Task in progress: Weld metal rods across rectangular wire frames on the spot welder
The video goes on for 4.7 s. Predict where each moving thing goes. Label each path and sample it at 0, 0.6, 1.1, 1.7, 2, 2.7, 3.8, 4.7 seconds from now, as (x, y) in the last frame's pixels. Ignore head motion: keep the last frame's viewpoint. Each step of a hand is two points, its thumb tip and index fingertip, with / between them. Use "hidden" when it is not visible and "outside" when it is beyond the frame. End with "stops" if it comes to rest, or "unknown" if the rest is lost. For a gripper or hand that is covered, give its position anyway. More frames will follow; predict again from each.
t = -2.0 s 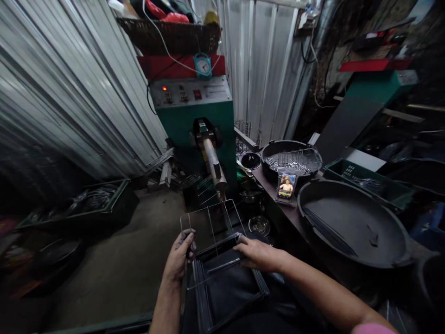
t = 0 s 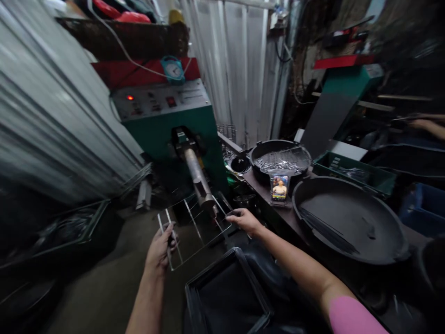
rectangular wire frame: (196, 230) (190, 215) (190, 214) (198, 223) (210, 223) hidden hidden hidden
bunch of thin metal rods: (224, 210) (220, 203) (219, 201) (229, 209) (240, 217) (249, 229) (252, 245) (251, 245)
left hand: (176, 225)/(173, 226) (171, 213)/(169, 215) (171, 213)/(170, 214) (178, 227)/(180, 226) (191, 230)/(191, 228) (217, 274)/(221, 259) (215, 286)/(224, 267) (215, 285)/(222, 268)
right hand: (225, 218)/(226, 219) (216, 205)/(218, 207) (215, 204)/(218, 206) (227, 215)/(226, 214) (237, 219)/(238, 217) (249, 235)/(247, 231) (252, 254)/(251, 249) (249, 253)/(248, 249)

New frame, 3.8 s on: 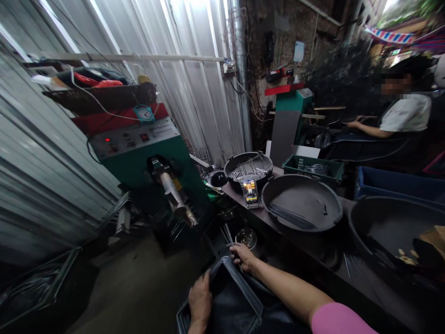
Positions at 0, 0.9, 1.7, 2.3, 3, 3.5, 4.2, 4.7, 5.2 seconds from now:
bunch of thin metal rods: (230, 242) (229, 243) (233, 244) (233, 245) hidden hidden (234, 237) (231, 248) (216, 252)
left hand: (201, 289)/(209, 271) (202, 288)/(207, 272) (187, 293)/(180, 286) (191, 291)/(195, 281) (192, 291)/(197, 278) (199, 289)/(205, 275) (175, 311)/(179, 306) (171, 308)/(177, 307) (172, 269)/(174, 276)

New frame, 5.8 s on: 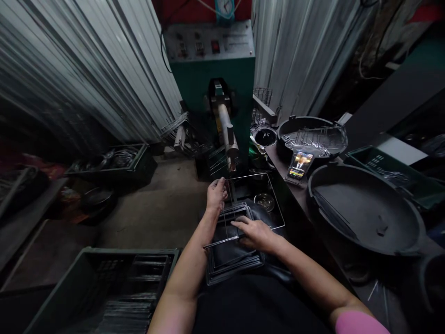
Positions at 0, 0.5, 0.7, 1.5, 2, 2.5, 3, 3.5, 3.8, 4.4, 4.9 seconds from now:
rectangular wire frame: (245, 208) (252, 207) (252, 204) (253, 198) (250, 192) (246, 156) (242, 153) (232, 155) (230, 170) (224, 208) (230, 209)
bunch of thin metal rods: (226, 240) (230, 236) (229, 232) (242, 204) (238, 204) (246, 168) (245, 165) (276, 194) (274, 197) (265, 198) (230, 237)
left hand: (225, 176)/(223, 184) (239, 200)/(232, 190) (238, 196)/(232, 187) (240, 188)/(235, 182) (235, 184)/(234, 187) (229, 153)/(226, 156) (229, 150)/(226, 152) (224, 154)/(221, 157) (220, 168)/(218, 170) (209, 198)/(208, 197) (217, 198)/(216, 196)
right hand: (242, 241)/(230, 223) (246, 238)/(235, 221) (245, 234)/(235, 217) (245, 226)/(236, 210) (248, 220)/(242, 205) (251, 172)/(253, 172) (251, 166)/(251, 165) (273, 198)/(271, 197) (273, 193)/(270, 191) (266, 202)/(265, 198) (246, 241)/(236, 216)

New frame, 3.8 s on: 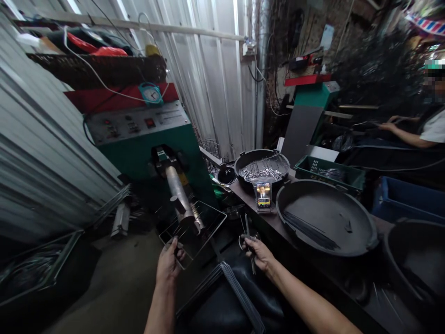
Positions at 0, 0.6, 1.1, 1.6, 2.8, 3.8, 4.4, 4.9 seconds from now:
rectangular wire frame: (193, 234) (194, 295) (201, 294) (206, 280) (200, 253) (186, 232) (192, 302) (185, 311)
bunch of thin metal rods: (249, 243) (241, 247) outside (205, 333) (201, 281) (241, 226) (250, 243) (248, 253)
left hand: (179, 237)/(177, 241) (167, 296)/(168, 290) (178, 288)/(179, 283) (179, 286)/(183, 283) (178, 256)/(180, 255) (170, 235)/(168, 238) (167, 307)/(168, 301) (159, 320)/(160, 313)
right hand: (246, 239)/(243, 237) (243, 252)/(241, 247) outside/(210, 300) (226, 325)/(207, 302) (220, 286)/(210, 262) (234, 237)/(239, 230) (245, 241)/(243, 237) (245, 245)/(242, 243)

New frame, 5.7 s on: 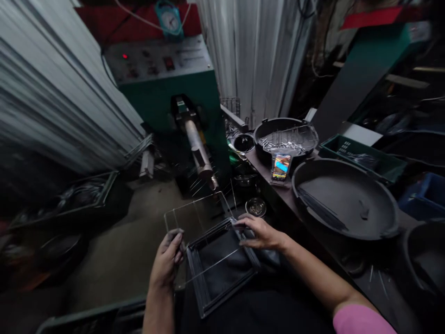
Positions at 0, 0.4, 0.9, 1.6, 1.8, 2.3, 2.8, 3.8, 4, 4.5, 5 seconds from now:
rectangular wire frame: (202, 238) (203, 236) (205, 233) (203, 233) (202, 233) (198, 207) (190, 188) (190, 183) (185, 186) (199, 198) hidden
bunch of thin metal rods: (233, 218) (225, 262) (223, 252) (221, 245) (221, 246) (225, 190) hidden hidden hidden (223, 181) (254, 209)
left hand: (181, 237)/(181, 234) (179, 235)/(181, 233) (181, 231)/(184, 230) (181, 231)/(183, 229) (181, 231)/(184, 229) (177, 204)/(178, 204) (170, 185)/(171, 186) (172, 181)/(172, 182) (169, 186)/(170, 187) (184, 199)/(184, 198) (192, 236)/(194, 233)
right hand: (242, 244)/(233, 226) (240, 258)/(223, 243) (239, 253)/(225, 242) (239, 247)/(228, 240) (238, 246)/(227, 240) (225, 188)/(226, 188) (207, 179)/(209, 179) unknown

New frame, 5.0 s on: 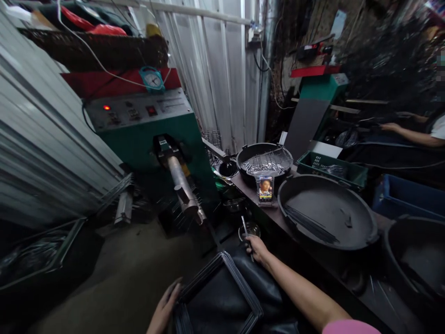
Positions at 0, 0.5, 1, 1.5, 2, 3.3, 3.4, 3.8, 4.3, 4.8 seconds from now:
rectangular wire frame: hidden hidden hidden (209, 301) (226, 275) (229, 247) (228, 247) (227, 245) (229, 244) (215, 222)
bunch of thin metal rods: (246, 235) (247, 236) (239, 241) (226, 260) outside (209, 299) (209, 300) (209, 295) (212, 294) (215, 250)
left hand: (179, 283)/(182, 278) (187, 299)/(181, 293) (177, 306)/(179, 300) (174, 290)/(176, 291) (193, 246)/(192, 253) (205, 236)/(197, 227) stops
right hand: (245, 237)/(243, 235) (245, 236)/(242, 235) (246, 255)/(242, 248) (236, 304)/(224, 281) (231, 333)/(212, 306) (225, 301)/(214, 281) (224, 302)/(213, 282) (224, 298)/(213, 280) (224, 298)/(212, 278) (228, 252)/(224, 244)

